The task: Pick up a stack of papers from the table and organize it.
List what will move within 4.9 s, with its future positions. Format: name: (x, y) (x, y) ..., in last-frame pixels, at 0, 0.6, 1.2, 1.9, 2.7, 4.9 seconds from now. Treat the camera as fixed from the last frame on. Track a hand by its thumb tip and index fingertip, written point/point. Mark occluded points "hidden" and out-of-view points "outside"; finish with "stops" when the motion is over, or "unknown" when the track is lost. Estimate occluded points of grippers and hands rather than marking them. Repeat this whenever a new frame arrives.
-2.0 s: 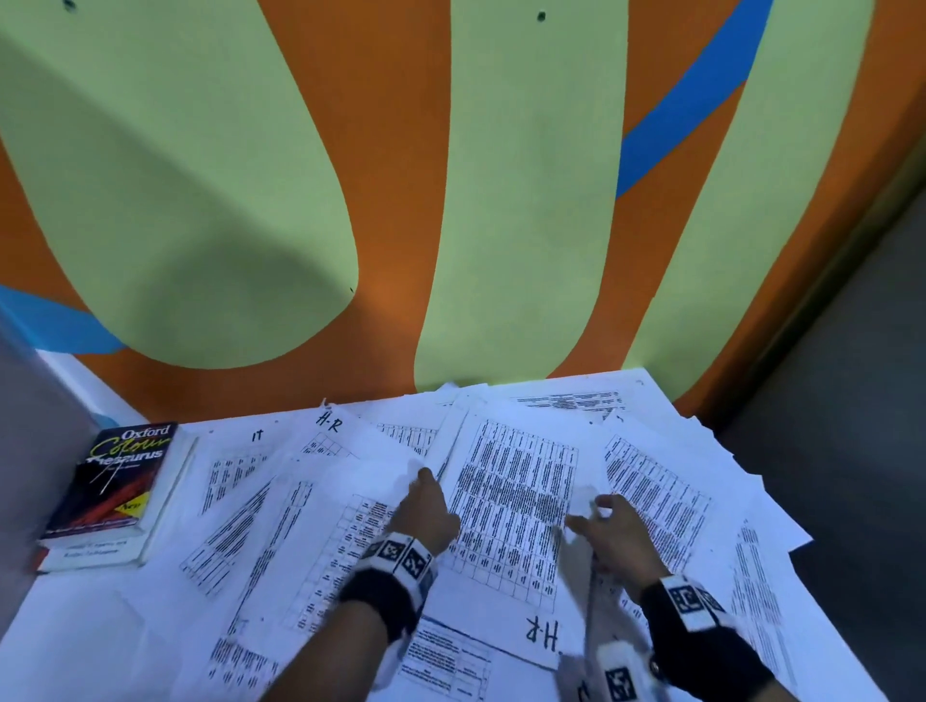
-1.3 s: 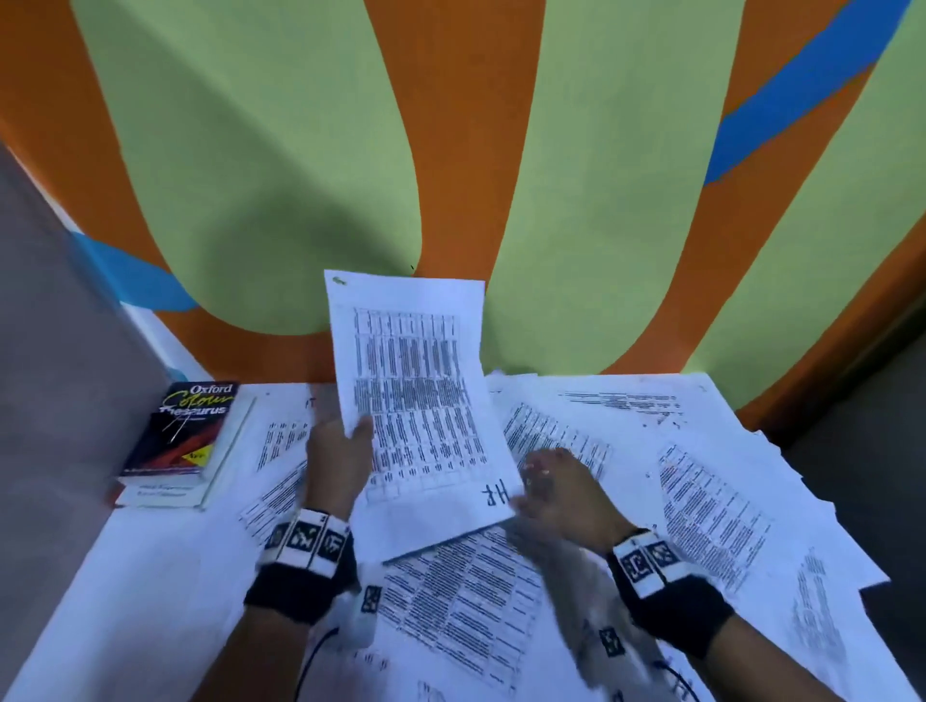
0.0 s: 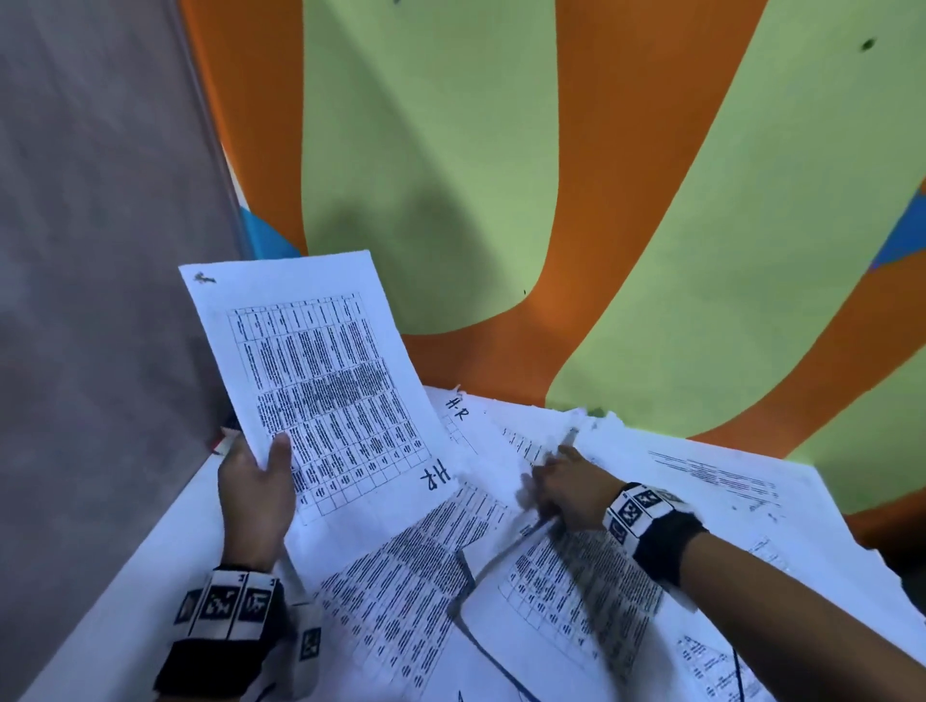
stack of printed papers: (326, 398) (365, 424) (517, 462) (538, 413) (453, 374) (246, 374)
stapled printed sheets: (564, 601) (597, 463) (518, 461) hidden hidden hidden
H-R sheet with torn corner: (441, 536) (441, 536) (441, 536) (441, 536) (441, 536) (365, 501)
left hand: (280, 433)/(275, 425) (329, 457)/(327, 436) (439, 445)/(461, 448) (460, 396)/(461, 390) (405, 384)/(404, 399) (189, 394)/(189, 405)
right hand: (559, 507)/(545, 502) (655, 399)/(658, 399) (585, 453)/(595, 433) (606, 415)/(618, 391) (550, 508)/(609, 509) (423, 482)/(455, 500)

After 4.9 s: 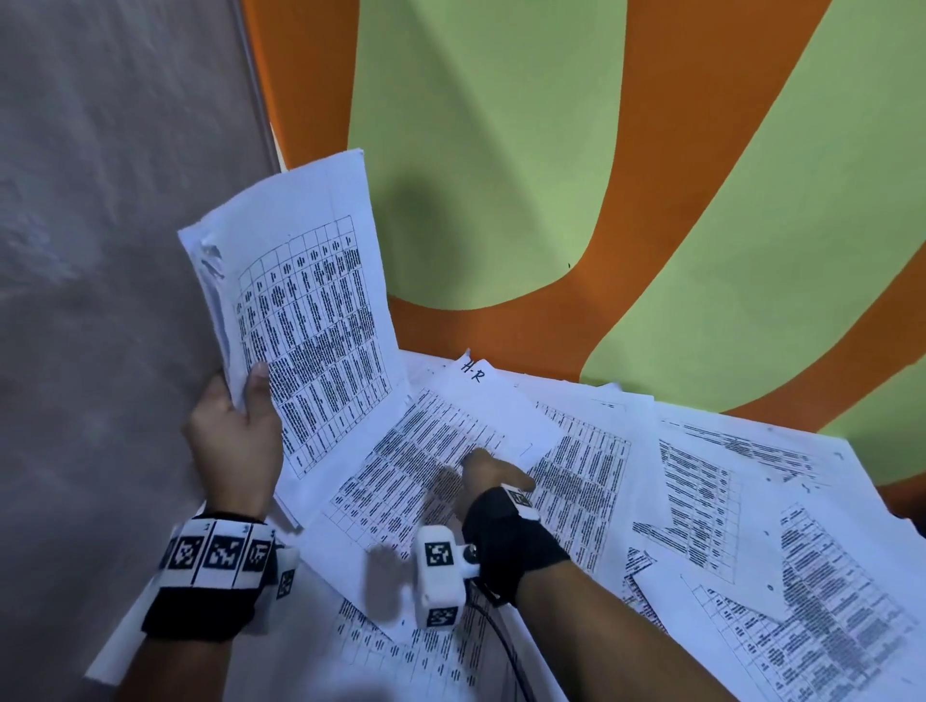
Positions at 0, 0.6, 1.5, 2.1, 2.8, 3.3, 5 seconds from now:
stack of printed papers: (308, 344) (336, 370) (382, 495) (416, 481) (336, 432) (354, 421) (378, 345)
H-R sheet with torn corner: (420, 470) (434, 456) (443, 359) (443, 329) (403, 281) (414, 275) (468, 152)
printed sheets marked 10: (576, 475) (576, 475) (576, 475) (576, 475) (576, 475) (545, 484) (547, 434)
left hand: (258, 363)/(253, 375) (290, 375)/(289, 399) (346, 466)/(335, 475) (370, 445)/(361, 447) (284, 410)/(276, 415) (309, 395)/(296, 421) (310, 346)/(307, 361)
right hand: (469, 453)/(497, 472) (453, 439)/(507, 444) (476, 404)/(512, 394) (494, 407)/(498, 408) (503, 439)/(506, 436) (571, 473)/(631, 471) (634, 560)/(612, 541)

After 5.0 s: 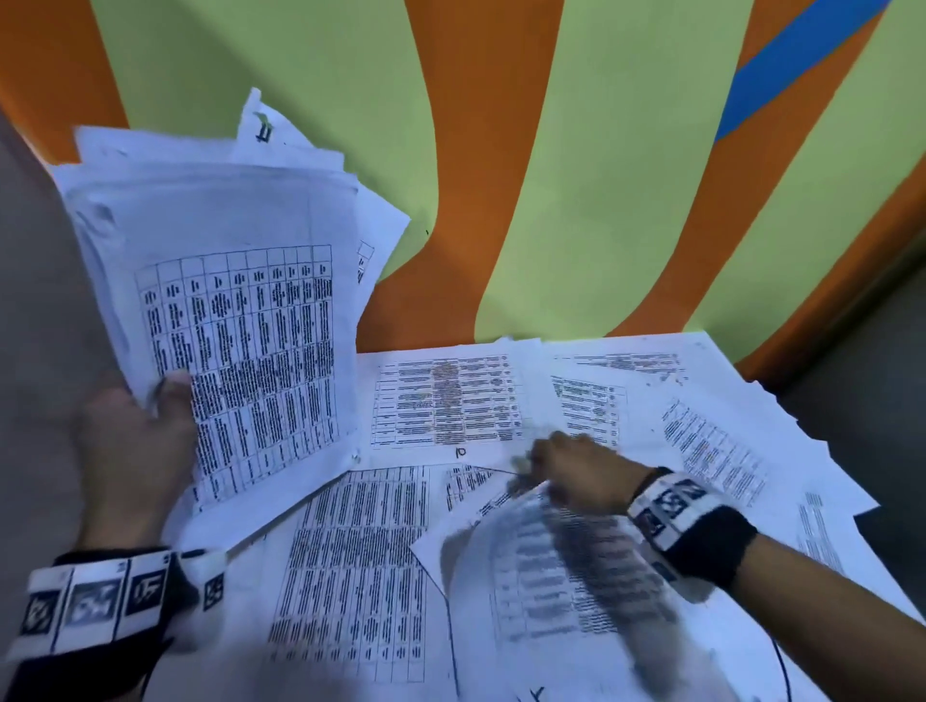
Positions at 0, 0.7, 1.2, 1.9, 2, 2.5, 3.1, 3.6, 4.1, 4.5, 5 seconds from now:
stack of printed papers: (243, 362) (277, 384) (246, 302) (428, 458) (421, 459) (438, 379) (382, 392) (478, 404) (455, 300) (475, 358) (471, 336)
H-R sheet with torn corner: (282, 133) (324, 167) (270, 163) (399, 163) (418, 163) (514, 162) (646, 220) (489, 398) (457, 311) (472, 368) (468, 343)
printed table sheet: (572, 586) (541, 593) (406, 420) (428, 458) (421, 459) (438, 379) (382, 392) hidden hidden hidden hidden
left hand: (154, 385)/(162, 402) (213, 385)/(208, 419) (234, 397)/(231, 420) (386, 424)/(346, 409) (399, 451)/(363, 428) (377, 374)/(360, 364) (342, 398)/(323, 361) (386, 345)/(401, 348) (412, 327)/(393, 313) (421, 333)/(395, 368) (415, 307)/(405, 317)
right hand: (550, 490)/(529, 481) (498, 531)/(489, 524) (468, 355)/(469, 341) (473, 433)/(485, 424) (466, 435)/(481, 433) (533, 353)/(523, 348) (729, 157)/(729, 155) (528, 346)/(536, 352) (532, 296)/(542, 283) (532, 332)/(537, 318) (534, 321)/(535, 297)

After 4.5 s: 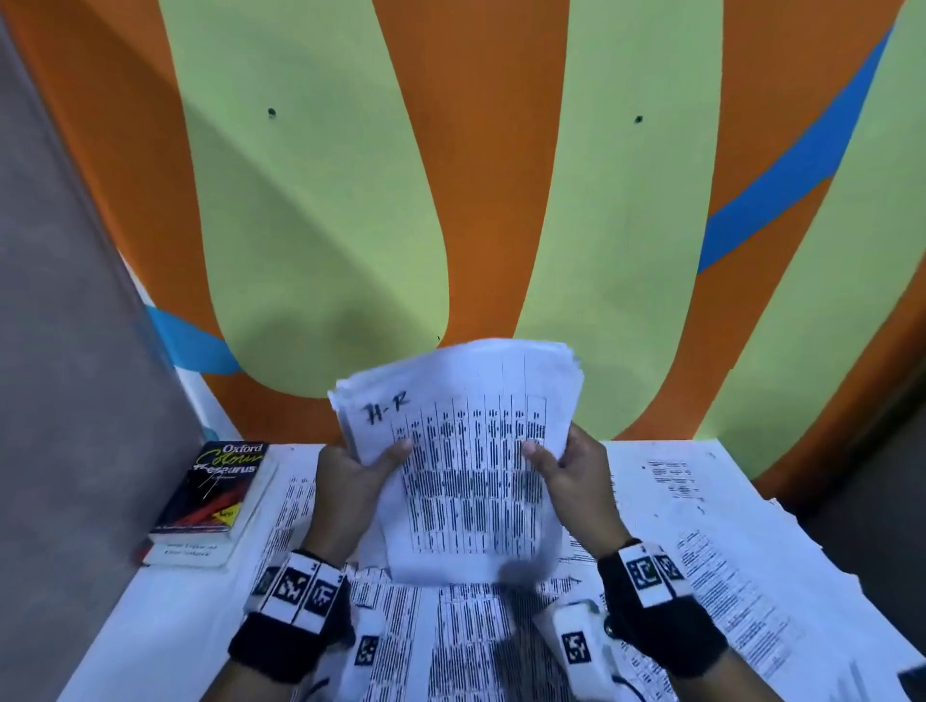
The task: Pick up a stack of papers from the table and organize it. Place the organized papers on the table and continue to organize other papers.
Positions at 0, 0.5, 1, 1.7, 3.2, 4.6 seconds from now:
stack of printed papers: (466, 463) (463, 441) (465, 438) (265, 406) (303, 408) (183, 398)
H-R sheet with torn corner: (466, 470) (463, 446) (465, 441) (265, 406) (303, 408) (183, 398)
printed sheets marked 10: (447, 493) (447, 493) (447, 493) (447, 493) (411, 645) (393, 624)
left hand: (416, 437)/(391, 468) (413, 412)/(404, 421) (425, 440)/(416, 444) (237, 419)/(223, 417) (258, 426)/(242, 419) (132, 414)/(119, 410)
right hand: (524, 439)/(526, 428) (525, 430)/(526, 408) (514, 431)/(522, 398) (454, 560)/(452, 541) (407, 584)/(400, 561) (344, 572)/(323, 572)

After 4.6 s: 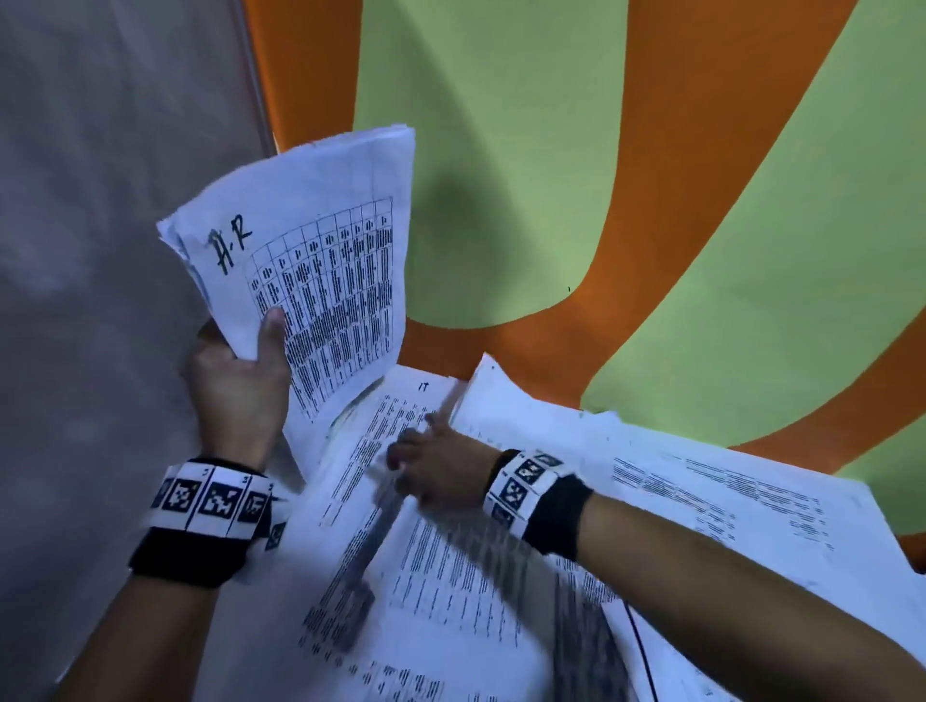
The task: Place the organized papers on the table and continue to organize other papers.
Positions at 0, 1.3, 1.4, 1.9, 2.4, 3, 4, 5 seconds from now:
stack of printed papers: (318, 297) (360, 314) (392, 317) (560, 360) (565, 396) (579, 389) (535, 362) (433, 348)
printed sheets marked 10: (463, 564) (513, 336) (523, 359) (554, 359) (558, 403) (572, 388) hidden hidden
loose printed sheets marked HR: hidden hidden hidden hidden hidden hidden outside (547, 624)
left hand: (274, 302)/(262, 296) (394, 338)/(400, 319) (432, 343)/(447, 336) (521, 369)/(470, 407) (520, 379)/(505, 354) (542, 352)/(517, 366) (503, 362)/(473, 392) (393, 347)/(378, 354)
right hand: (427, 502)/(406, 494) (604, 307)/(607, 312) (610, 328)/(601, 333) (645, 371)/(657, 353) (640, 398)/(654, 390) (664, 366)/(694, 331) (707, 625)/(671, 586) (562, 572)/(621, 542)

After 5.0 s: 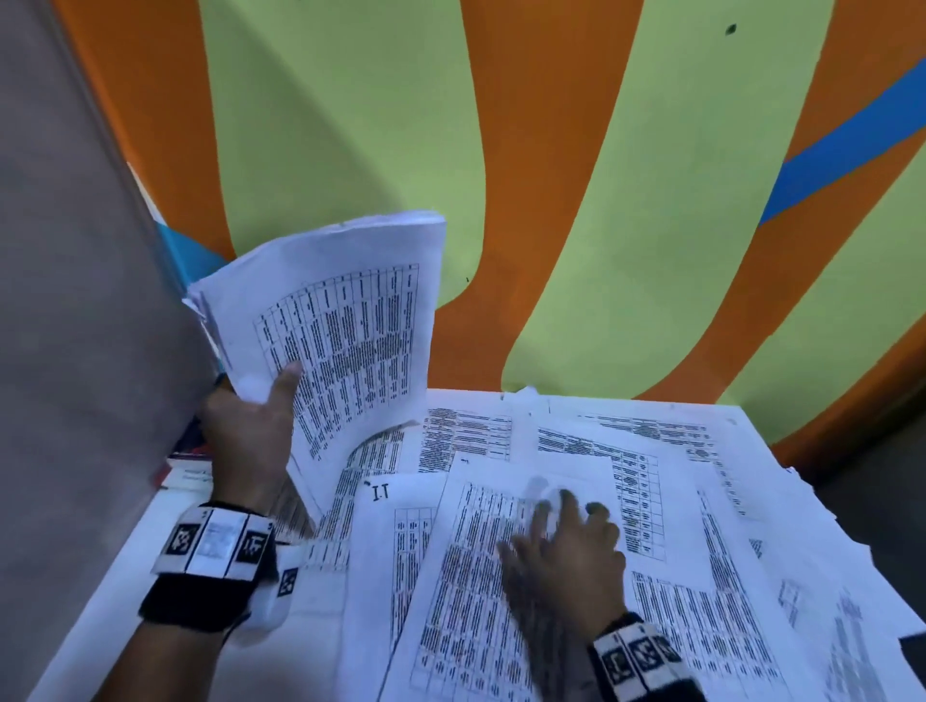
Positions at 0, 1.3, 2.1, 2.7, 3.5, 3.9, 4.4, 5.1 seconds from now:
stack of printed papers: (340, 355) (335, 373) (296, 367) (210, 346) (347, 355) (365, 362) (373, 367) (395, 363)
loose printed sheets marked HR: (499, 593) (424, 607) (489, 500) (458, 491) (592, 364) (704, 259) (644, 455) (676, 499)
left hand: (297, 360)/(284, 371) (286, 370)/(275, 384) (255, 360)/(229, 376) (195, 351)/(192, 386) (314, 354)/(298, 392) (335, 359)/(309, 406) (343, 362)/(315, 404) (373, 358)/(347, 384)
right hand: (504, 542)/(552, 501) (461, 583)/(515, 551) (533, 458)/(547, 462) (507, 442)/(518, 446) (667, 357)/(653, 358) (785, 251)/(786, 229) (694, 420)/(724, 431) (748, 547)/(765, 559)

